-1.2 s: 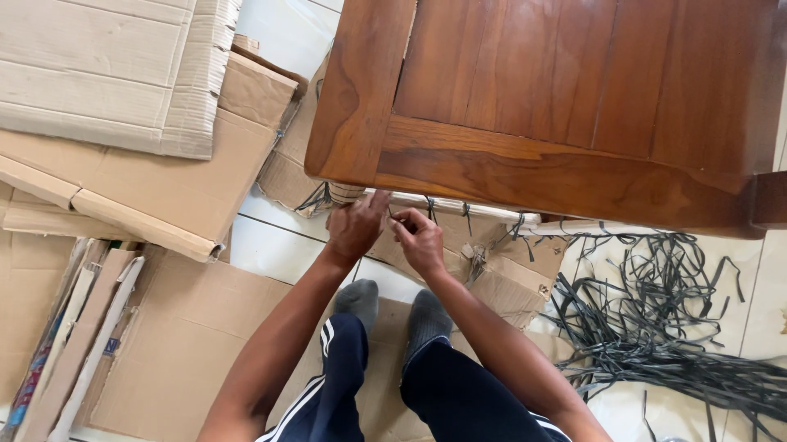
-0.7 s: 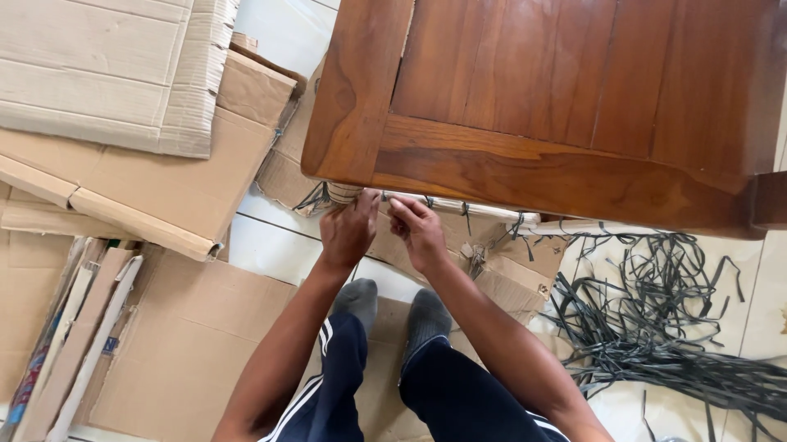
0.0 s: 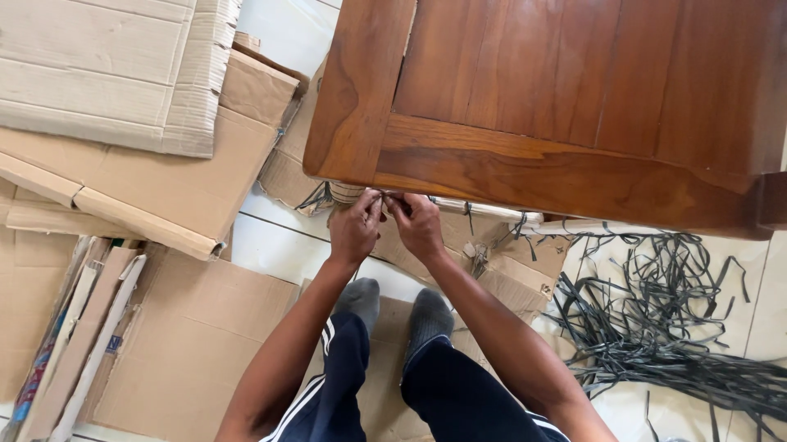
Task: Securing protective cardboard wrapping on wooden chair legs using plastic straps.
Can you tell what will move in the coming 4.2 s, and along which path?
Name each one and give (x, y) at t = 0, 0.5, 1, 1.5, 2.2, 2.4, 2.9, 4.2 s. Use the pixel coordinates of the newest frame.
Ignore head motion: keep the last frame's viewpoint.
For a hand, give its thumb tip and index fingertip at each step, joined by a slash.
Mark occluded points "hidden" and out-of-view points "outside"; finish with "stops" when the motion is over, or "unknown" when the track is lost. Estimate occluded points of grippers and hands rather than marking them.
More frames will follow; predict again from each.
black plastic strap: (384, 195) (386, 197) (385, 197) (385, 197) (385, 201) (385, 206) (387, 213) (429, 253)
left hand: (380, 201)/(385, 193) (378, 200)/(378, 196) (379, 200)/(380, 192) (382, 199)/(378, 194) (379, 198)/(375, 197) (380, 195)/(373, 198) (378, 194)/(374, 200) (304, 129)/(293, 117)
right hand: (388, 200)/(390, 194) (388, 197)/(395, 197) (388, 200)/(387, 192) (388, 201)/(386, 200) (388, 207)/(386, 203) (392, 213)/(393, 212) (391, 224)/(393, 224) (613, 272)/(618, 272)

